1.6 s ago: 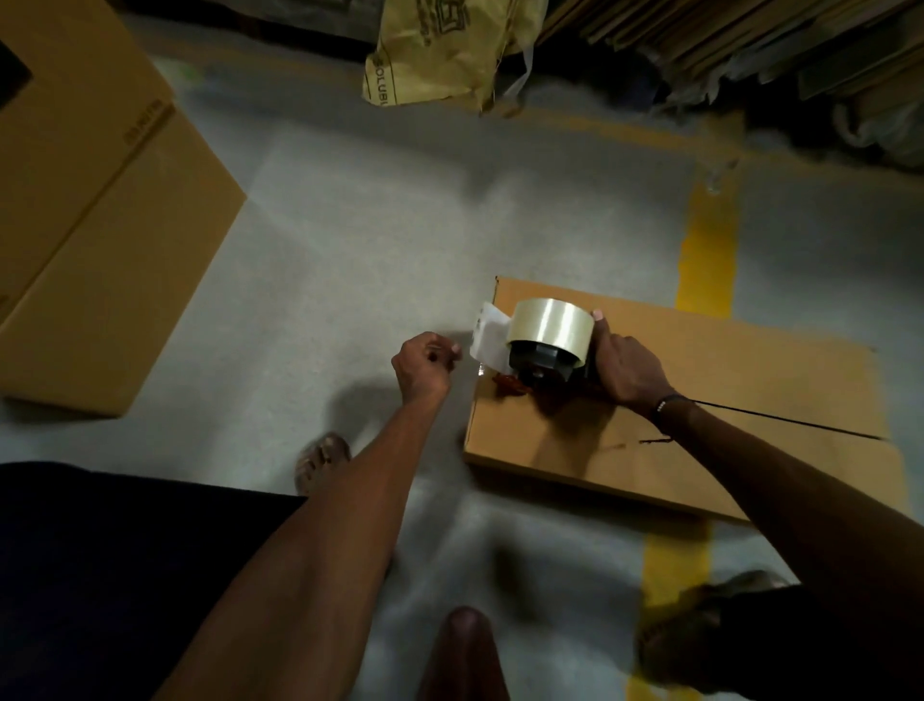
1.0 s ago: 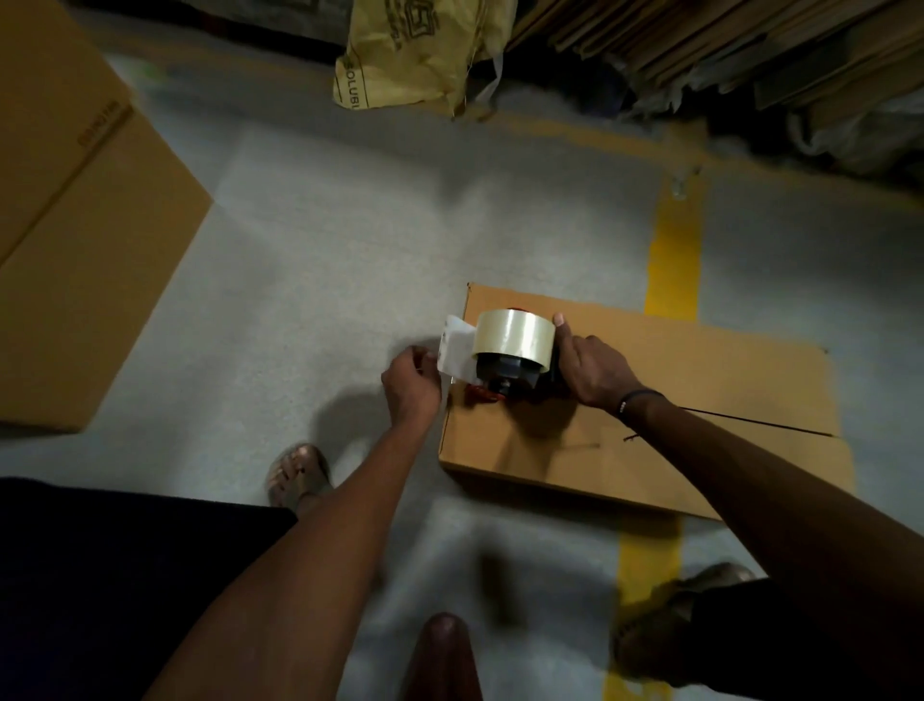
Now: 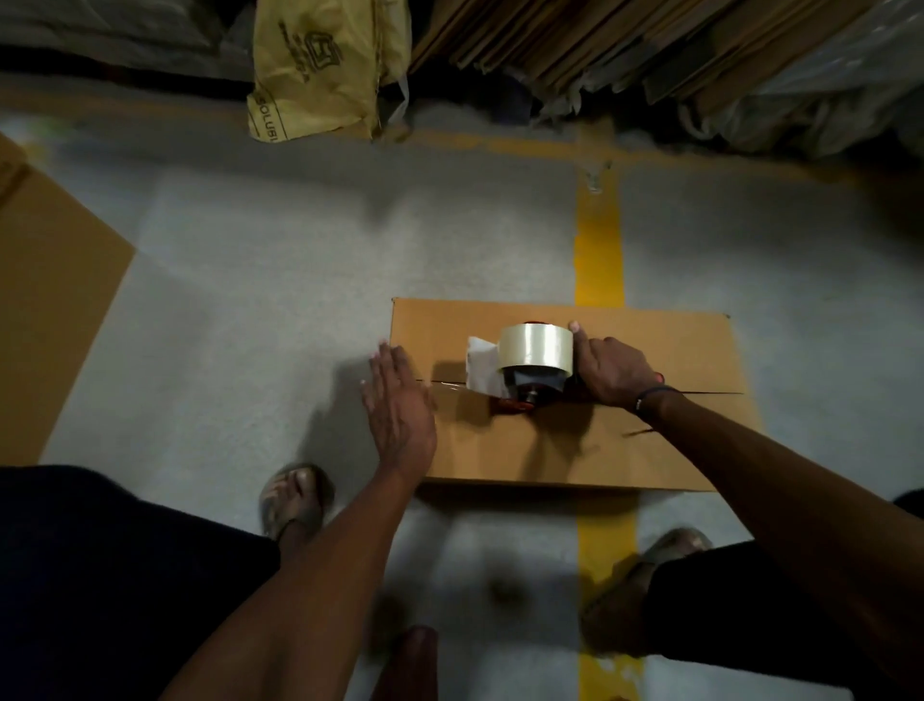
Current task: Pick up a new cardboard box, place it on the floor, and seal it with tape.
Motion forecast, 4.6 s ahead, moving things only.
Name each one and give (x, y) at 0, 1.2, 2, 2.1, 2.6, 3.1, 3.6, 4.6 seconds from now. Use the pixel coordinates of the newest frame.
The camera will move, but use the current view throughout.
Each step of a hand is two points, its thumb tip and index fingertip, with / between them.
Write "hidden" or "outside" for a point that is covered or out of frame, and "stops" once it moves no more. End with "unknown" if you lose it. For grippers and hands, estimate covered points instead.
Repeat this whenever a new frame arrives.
long brown cardboard box: (569, 396) (569, 396) (575, 383) (559, 370) (514, 320) (510, 319) (523, 317) (518, 309)
red tape dispenser with clear tape roll: (531, 369) (615, 373) (697, 366) (680, 356) (624, 322) (661, 338) (716, 354) (721, 359)
left hand: (421, 383)/(393, 349) (615, 432)/(593, 402) (686, 484)/(651, 395) (660, 473)/(636, 385) (607, 392)/(583, 308) (621, 398)/(598, 326) (696, 415)/(669, 342) (707, 337)/(676, 348)
right hand: (570, 330)/(581, 349) (673, 336)/(671, 309) (753, 328)/(757, 375) (740, 320)/(739, 372) (676, 357)/(683, 361) (694, 368)/(711, 362) (744, 388)/(778, 386) (784, 329)/(782, 394)

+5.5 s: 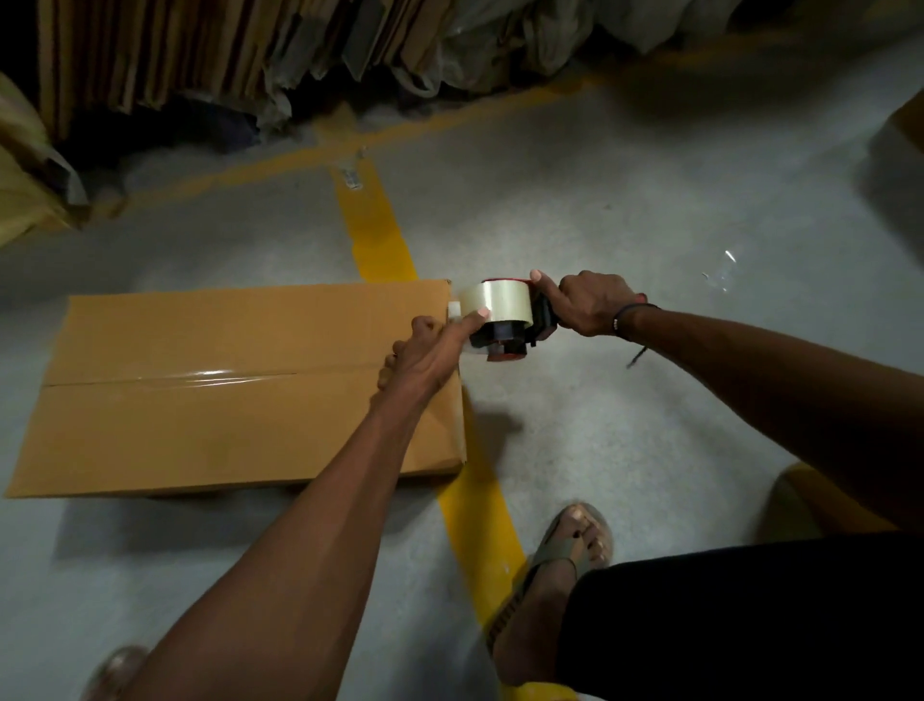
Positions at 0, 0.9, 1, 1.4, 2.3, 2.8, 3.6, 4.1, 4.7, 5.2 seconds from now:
long brown cardboard box: (248, 382) (248, 382) (248, 382) (248, 382) (248, 382) (248, 382) (248, 382) (250, 383) (291, 346) (349, 312)
red tape dispenser with clear tape roll: (502, 318) (520, 365) (520, 371) (519, 385) stops
left hand: (480, 307)/(439, 324) (440, 394)/(417, 348) (441, 394)/(417, 349) (439, 405)/(418, 349) (288, 411)/(252, 365) (277, 408)/(251, 365) (344, 465)/(296, 438) (387, 445)/(297, 439) (292, 476)/(262, 438) (329, 462)/(305, 419)
right hand: (533, 279)/(570, 320) (515, 398)/(532, 420) (519, 405)/(540, 408) (454, 348)/(472, 337) (390, 372)/(429, 333) (280, 422)/(287, 380) (417, 354)/(422, 307) (396, 314)/(406, 270) (375, 456)/(446, 357) (354, 460)/(459, 395)

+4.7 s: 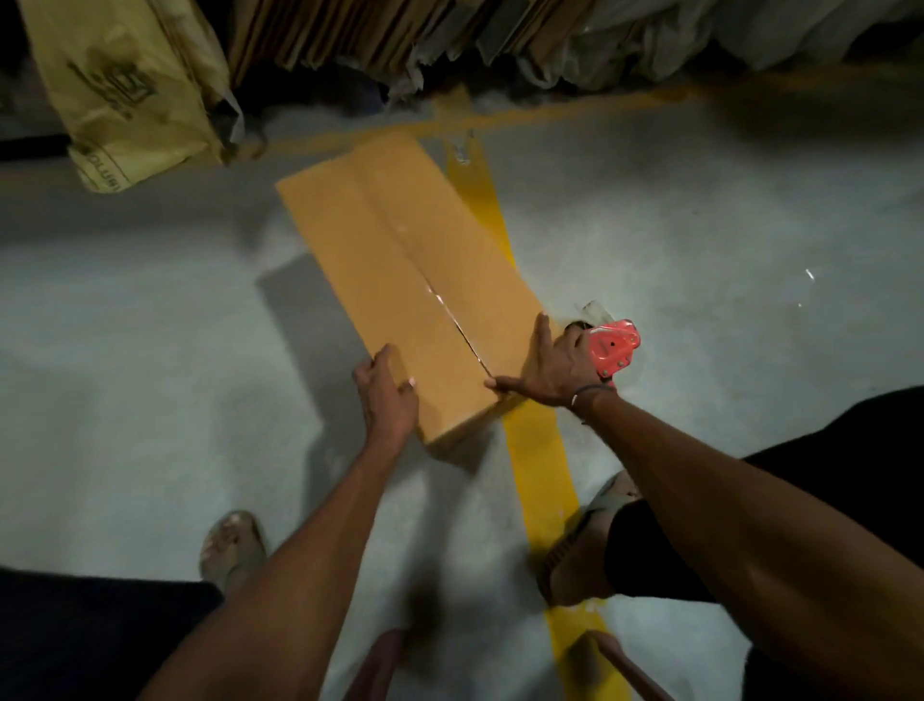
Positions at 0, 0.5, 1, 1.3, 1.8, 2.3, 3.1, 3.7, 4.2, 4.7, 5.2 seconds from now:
long brown cardboard box: (419, 283) (469, 264) stops
red tape dispenser with clear tape roll: (608, 347) (608, 347) (603, 345) (600, 349) (608, 318) (587, 237) (522, 332) (477, 367) (503, 356) (495, 366) (488, 377)
left hand: (411, 387)/(390, 353) (445, 380)/(429, 343) (498, 360)/(516, 332) (522, 347)/(531, 327) (526, 345)/(532, 330) (472, 317)/(476, 331) (434, 424)/(468, 418) (387, 404)/(392, 413) (355, 383)/(357, 401) (368, 387)/(370, 404) (355, 407)/(357, 403)
right hand: (489, 378)/(552, 312) (471, 379)/(561, 344) (592, 345)/(625, 366) (608, 351)/(613, 379) (642, 318)/(608, 366) (679, 217)/(613, 310) (605, 323)/(548, 426) (538, 334)/(541, 423) (546, 371)/(560, 326) (532, 341)/(539, 334) (520, 343)/(523, 395)

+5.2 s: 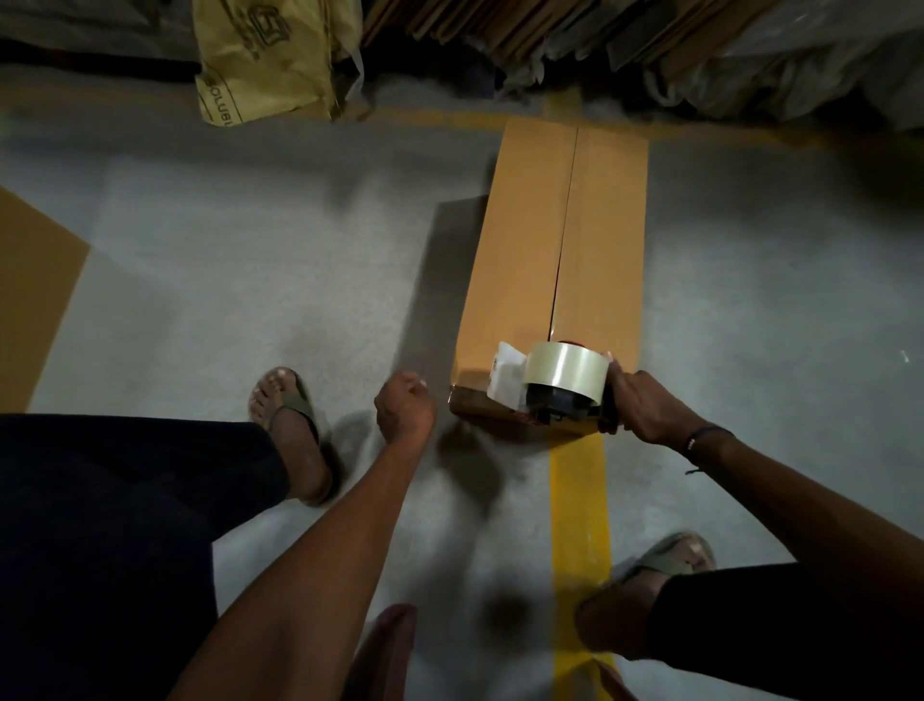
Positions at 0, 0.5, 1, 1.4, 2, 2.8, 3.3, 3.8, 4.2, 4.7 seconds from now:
red tape dispenser with clear tape roll: (560, 384) (565, 385) (677, 407) (679, 409) (680, 411) (676, 397) (674, 398) (673, 393) (717, 382) (650, 407)
left hand: (420, 383)/(422, 379) (487, 372)/(461, 369) (512, 378)/(519, 349) (684, 361)/(648, 391) (730, 376)/(651, 383) (720, 356)/(644, 378) (732, 364)/(642, 379) (734, 373)/(639, 371) (692, 373)/(622, 367) (629, 393)/(621, 373)
right hand: (607, 359)/(593, 411) (608, 390)/(614, 349) (743, 400)/(726, 390) (737, 402)/(725, 413) (730, 403)/(717, 435) (723, 378)/(715, 436) (720, 380)/(716, 434) (716, 375)/(717, 428) (754, 397)/(741, 440) (641, 454)/(652, 460)

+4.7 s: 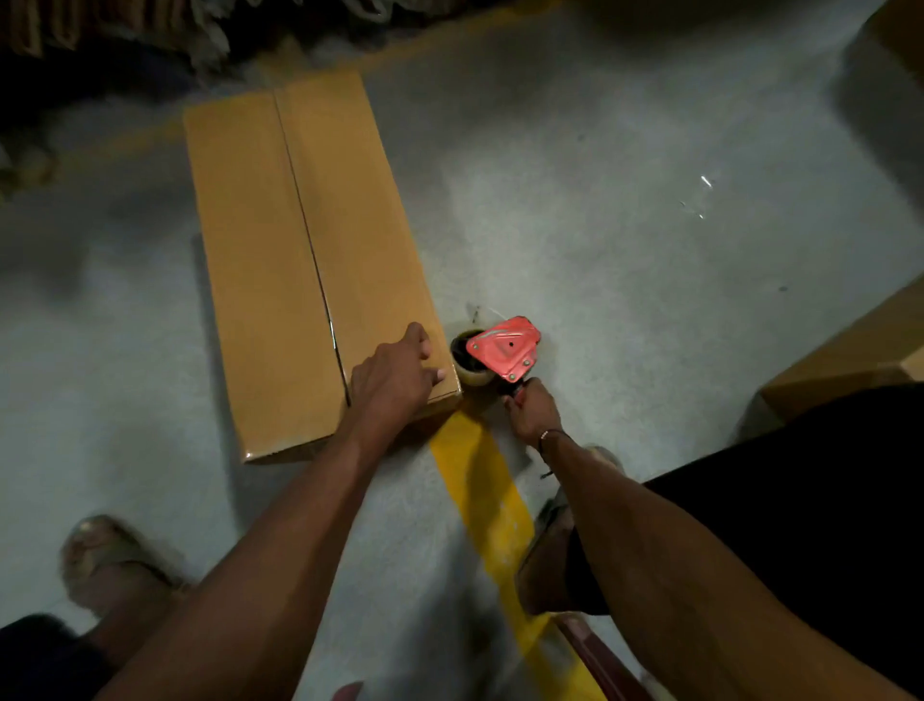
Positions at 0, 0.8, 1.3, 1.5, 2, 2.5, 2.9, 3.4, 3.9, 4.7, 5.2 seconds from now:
red tape dispenser with clear tape roll: (498, 351) (506, 376) stops
left hand: (442, 367)/(422, 351) (443, 368)/(418, 357) (395, 403)/(374, 402) (377, 415)/(368, 403) (347, 441)/(357, 401) (270, 468)/(275, 412) (221, 488)/(258, 428) (262, 469)/(250, 426) (256, 464)/(249, 418) (339, 413)/(225, 423) (284, 430)/(240, 435)
right hand: (509, 403)/(524, 401) (457, 381)/(455, 380) (400, 386)/(414, 378) (404, 406)/(415, 378) (416, 409)/(408, 368) (436, 390)/(401, 364) (456, 400)/(402, 361) (432, 399)/(405, 363) (437, 416)/(401, 361) (353, 402)/(448, 348) (395, 390)/(441, 349)

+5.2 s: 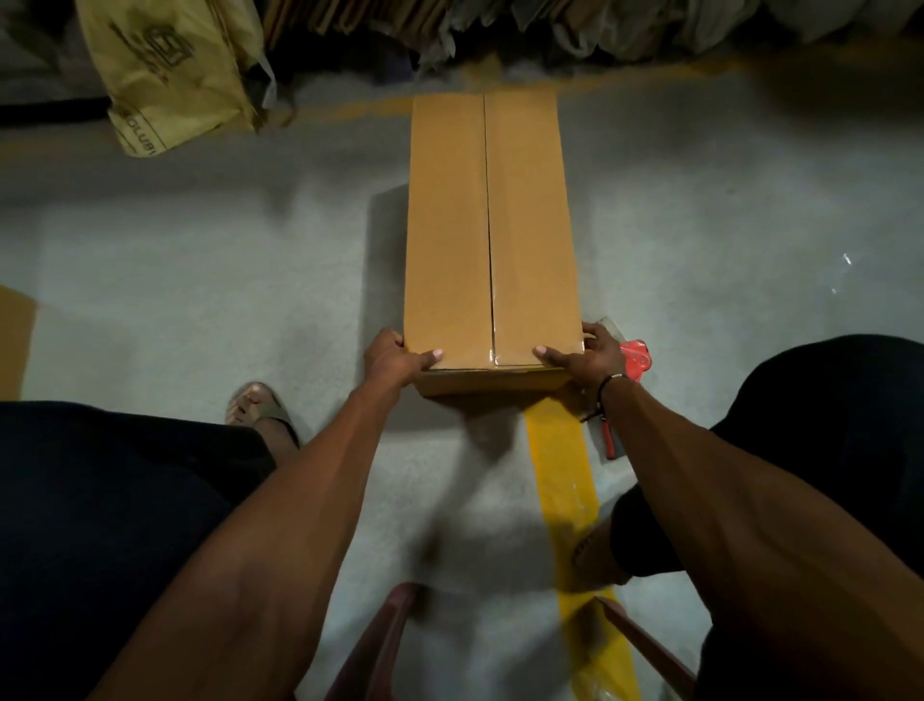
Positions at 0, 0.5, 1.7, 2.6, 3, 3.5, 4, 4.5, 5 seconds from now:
long brown cardboard box: (491, 238) (449, 253) (398, 276) (496, 313) (495, 295) (501, 248) stops
red tape dispenser with clear tape roll: (624, 364) (624, 364) (624, 364) (624, 364) (624, 364) (624, 364) (616, 358) (624, 330) (635, 248)
left hand: (441, 352)/(405, 346) (417, 359)/(408, 386) (311, 302)/(246, 265) (452, 457)/(422, 422) (417, 427)/(396, 390) (458, 382)/(444, 357) (545, 360)/(549, 332) (535, 361)/(549, 331) (497, 289)/(506, 298)
right hand: (538, 347)/(577, 329) (521, 322)/(593, 313) (509, 273)/(529, 245) (476, 420)/(554, 415) (499, 417)/(536, 407) (555, 363)/(585, 352) (625, 352)/(610, 387) (657, 350)/(621, 381) (740, 246)/(631, 322)

